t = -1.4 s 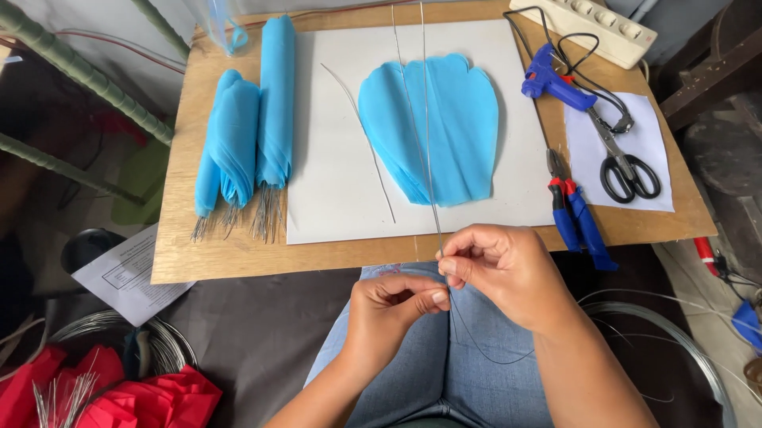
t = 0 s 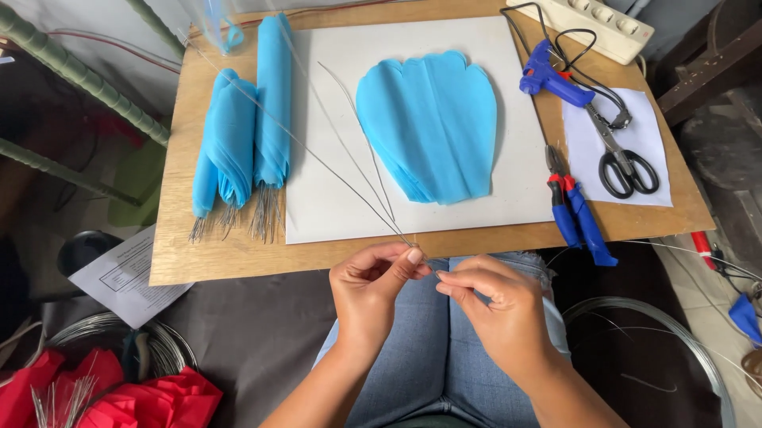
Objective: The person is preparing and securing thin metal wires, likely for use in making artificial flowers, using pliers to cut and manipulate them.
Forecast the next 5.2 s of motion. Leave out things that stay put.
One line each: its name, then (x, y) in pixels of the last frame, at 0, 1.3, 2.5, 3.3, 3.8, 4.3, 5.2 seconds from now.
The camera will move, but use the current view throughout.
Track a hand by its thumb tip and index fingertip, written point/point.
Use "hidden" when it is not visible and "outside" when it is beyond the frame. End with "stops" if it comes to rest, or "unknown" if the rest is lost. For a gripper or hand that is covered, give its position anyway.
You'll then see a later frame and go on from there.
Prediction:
red and blue pliers: (569, 202) (569, 202) (560, 184) (503, 370) (505, 374) (524, 384) (544, 411)
pair of thin wire lengths: (333, 155) (311, 331) hidden hidden (332, 326) (360, 312) (350, 330)
long thin coil wire: (436, 272) (459, 308) (472, 326) (521, 320) (518, 325) (517, 329) (522, 340)
left hand: (416, 255)/(413, 251) (446, 307)/(451, 316) (452, 329)/(462, 337) (464, 326)/(472, 330) (471, 331)/(479, 337) (471, 336)/(479, 353) (481, 355)/(483, 346)
right hand: (442, 285)/(440, 278) (472, 309)/(481, 315) (547, 201)/(569, 197) (515, 415)/(497, 416) (520, 418)/(502, 417) (531, 426)/(520, 427) outside

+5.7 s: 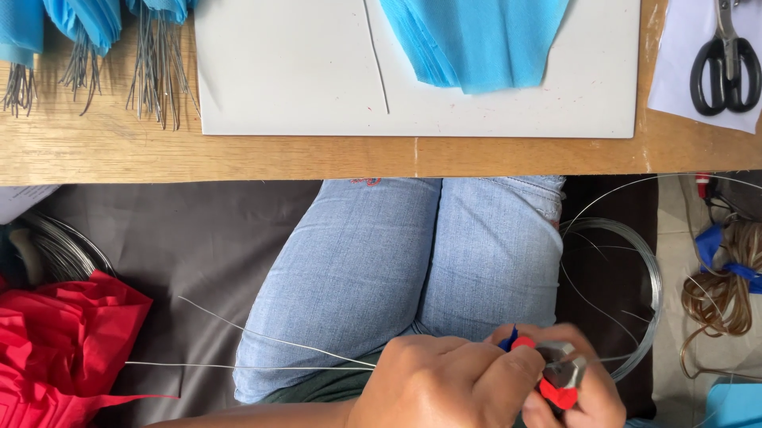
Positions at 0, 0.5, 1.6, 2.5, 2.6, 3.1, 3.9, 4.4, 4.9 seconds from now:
red and blue pliers: (548, 374) (534, 361) (486, 279) (552, 263) (494, 260) (543, 201) (661, 58) (645, 63) (614, 97)
pair of thin wire lengths: (321, 359) (320, 368) (288, 341) (375, 111) (389, 76) outside stops
long thin coil wire: (610, 359) (600, 351) (558, 280) (495, 237) (495, 241) (491, 260) (471, 358) outside hidden
left hand: (522, 365)/(516, 370) (502, 364)/(519, 354) (489, 278)/(495, 291) (494, 326)/(500, 338) (509, 273)/(503, 283) (468, 265)/(489, 268) (288, 199)/(347, 187) (570, 382)/(556, 320) (330, 245)/(306, 122)
right hand: (525, 393)/(520, 359) (508, 356)/(481, 339) (452, 278)/(467, 291) (511, 256)/(518, 265) (468, 266)/(478, 266) (432, 265)/(437, 270) (632, 66)/(677, 54) (625, 85)/(679, 52) (690, 132)/(720, 136)

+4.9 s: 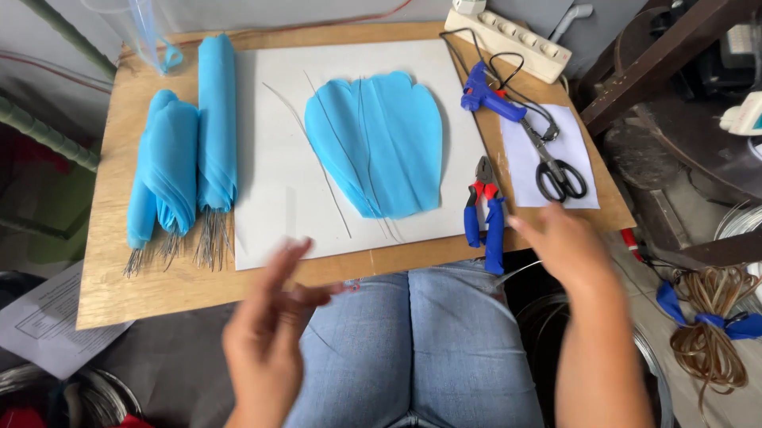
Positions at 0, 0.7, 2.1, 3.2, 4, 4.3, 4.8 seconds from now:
long thin coil wire: hidden hidden (346, 274) (380, 306) (381, 310) (374, 306) (375, 308)
left hand: (297, 292)/(284, 246) (306, 210)/(298, 141) (334, 258)/(341, 256) (382, 299)/(372, 276) (378, 298)/(377, 291) (366, 285)/(366, 278) (370, 290)/(371, 282)
right hand: (513, 220)/(543, 219) (533, 395)/(518, 372) (397, 298)/(386, 284) (401, 333)/(381, 320) (402, 332)/(385, 332) (401, 334)/(382, 335) (401, 335)/(380, 336)

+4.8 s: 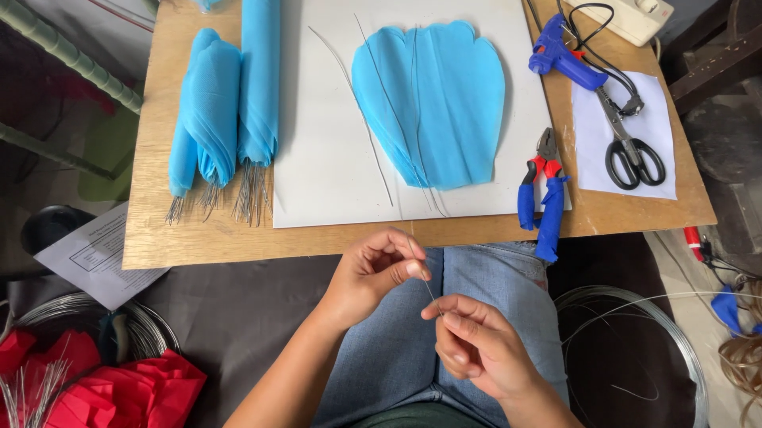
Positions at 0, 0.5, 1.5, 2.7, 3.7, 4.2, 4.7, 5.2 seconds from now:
long thin coil wire: (429, 289) (435, 291) (439, 287) (443, 281) (434, 279) (430, 278) stops
left hand: (422, 268)/(423, 259) (430, 276)/(431, 269) (439, 278)/(438, 272) (439, 277)/(438, 268) (430, 269)/(424, 260) (422, 257)/(419, 250) (419, 258)/(414, 248) (413, 247)/(409, 239)
right hand: (446, 317)/(423, 314) (446, 309)/(421, 315) (449, 307)/(425, 318) (452, 304)/(431, 310) (443, 299)/(425, 300) (442, 304)/(424, 306) (437, 310)/(416, 312) (437, 310)/(415, 302)

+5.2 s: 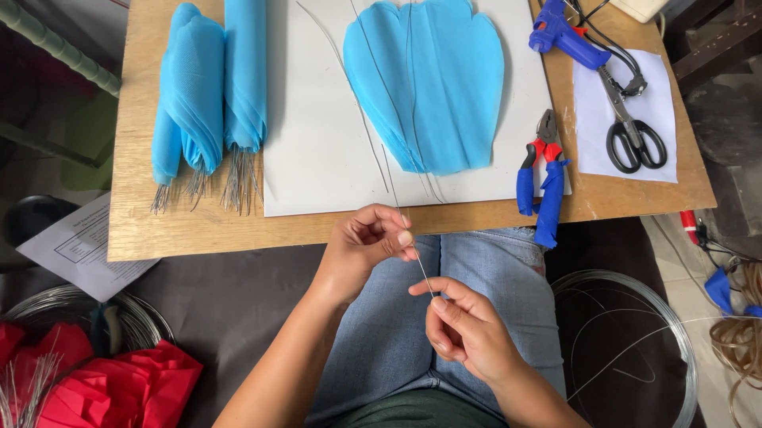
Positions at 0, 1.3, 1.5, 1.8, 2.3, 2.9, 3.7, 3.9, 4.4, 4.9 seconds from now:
long thin coil wire: (421, 266) (415, 257) (414, 255) (413, 256) (405, 245) (402, 235) (395, 231) (398, 226) (418, 234) (429, 243)
left hand: (409, 236)/(405, 227) (403, 228)/(403, 221) (403, 224)/(404, 215) (397, 217)/(397, 209) (389, 207)/(390, 202) (390, 196)/(392, 186) (375, 177)/(377, 171) (380, 181)/(386, 167) (406, 197)/(416, 193) (419, 207)/(423, 204)
right hand: (434, 300)/(411, 292) (425, 291)/(401, 269) (426, 291)/(401, 270) (425, 297)/(400, 276) (421, 285)/(396, 264) (416, 276)/(393, 251) (414, 277)/(392, 253) (415, 272)/(393, 247) (425, 262)/(405, 243) (442, 266)/(422, 260)

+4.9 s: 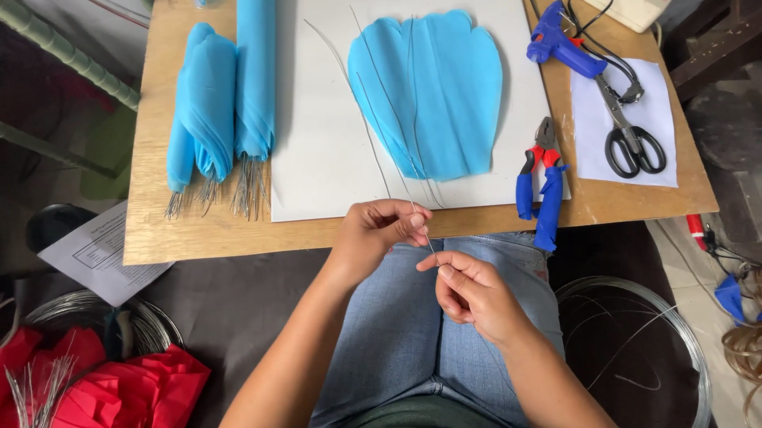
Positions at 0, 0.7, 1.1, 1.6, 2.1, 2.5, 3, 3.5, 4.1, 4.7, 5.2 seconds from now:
long thin coil wire: (430, 246) (438, 256) (434, 258) (428, 254) (420, 250) (434, 263) (401, 246) (450, 278) (448, 272) (438, 266) (422, 273)
left hand: (419, 211)/(423, 209) (426, 234)/(428, 223) (426, 238)/(423, 224) (410, 222)/(412, 223) (401, 211)/(403, 208) (431, 244)/(427, 231) (356, 199)/(348, 187) (438, 254)/(433, 252) (440, 251)/(430, 246) (420, 240)/(414, 231) (356, 218)/(350, 209)
right hand: (443, 269)/(423, 263) (453, 280)/(429, 280) (445, 283)/(424, 283) (444, 286)/(420, 280) (434, 288)/(411, 283) (439, 284)/(417, 277) (452, 304)/(429, 304) (466, 294)/(446, 288) (456, 286)/(443, 285) (456, 298)/(439, 295) (486, 336)/(465, 327)

